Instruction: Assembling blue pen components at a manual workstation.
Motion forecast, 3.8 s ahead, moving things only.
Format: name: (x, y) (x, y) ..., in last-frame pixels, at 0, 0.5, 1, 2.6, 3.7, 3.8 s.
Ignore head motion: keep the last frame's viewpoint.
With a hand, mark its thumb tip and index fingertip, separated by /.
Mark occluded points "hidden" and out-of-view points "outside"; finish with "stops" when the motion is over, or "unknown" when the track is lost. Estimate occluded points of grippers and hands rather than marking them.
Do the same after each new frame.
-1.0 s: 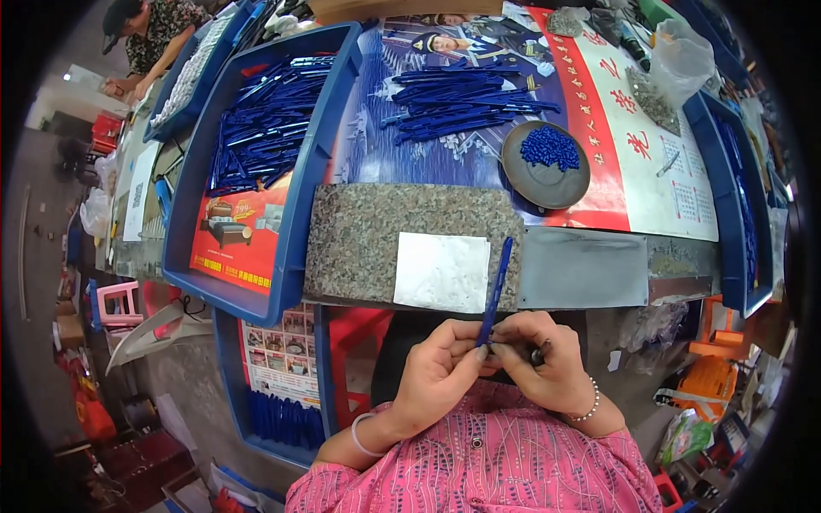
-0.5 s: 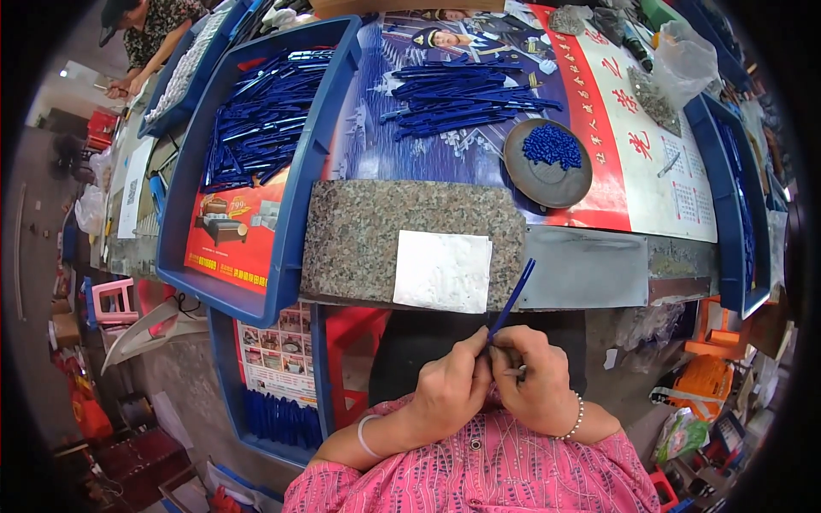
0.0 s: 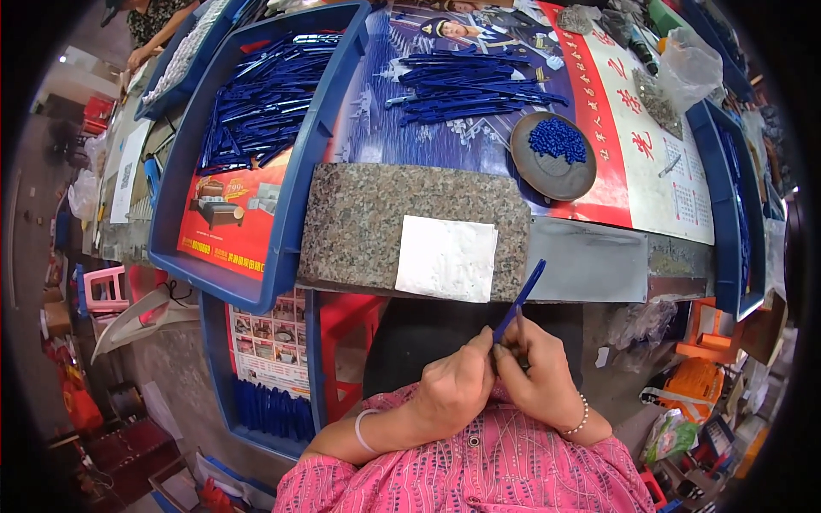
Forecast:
blue pen barrel: (518, 303) (518, 317) (519, 319) (470, 260) stops
small hammer with thin metal rod handle: (521, 336) (559, 297) (559, 306) (530, 301) (500, 304) (515, 316)
left hand: (484, 355)/(489, 330) (484, 366)/(487, 341) (497, 359)/(488, 350) (455, 314)/(472, 320) stops
right hand: (498, 353)/(508, 347) (518, 321)/(508, 312) (511, 332)/(504, 323) (504, 286)/(485, 279) (448, 300)/(454, 282) (458, 309)/(465, 284)

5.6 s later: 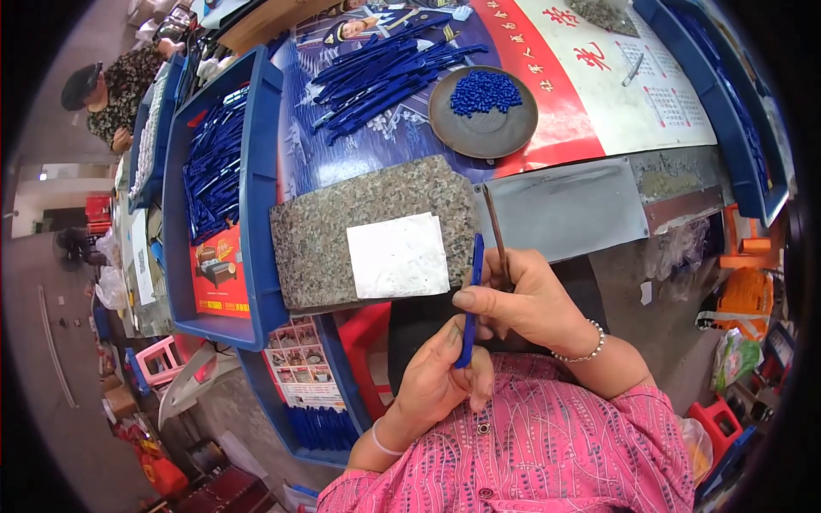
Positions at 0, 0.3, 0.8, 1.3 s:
blue pen barrel: (472, 301) (478, 300) (464, 347) (472, 357)
small hammer with thin metal rod handle: (502, 254) (540, 251) (559, 298) (524, 296)
left hand: (450, 331)/(485, 333) (440, 339)/(450, 296) (455, 330)/(486, 332) (464, 328)/(492, 330)
right hand: (460, 298)/(469, 295) (481, 296)/(492, 289) (520, 333)/(505, 304) (489, 338)/(480, 323)

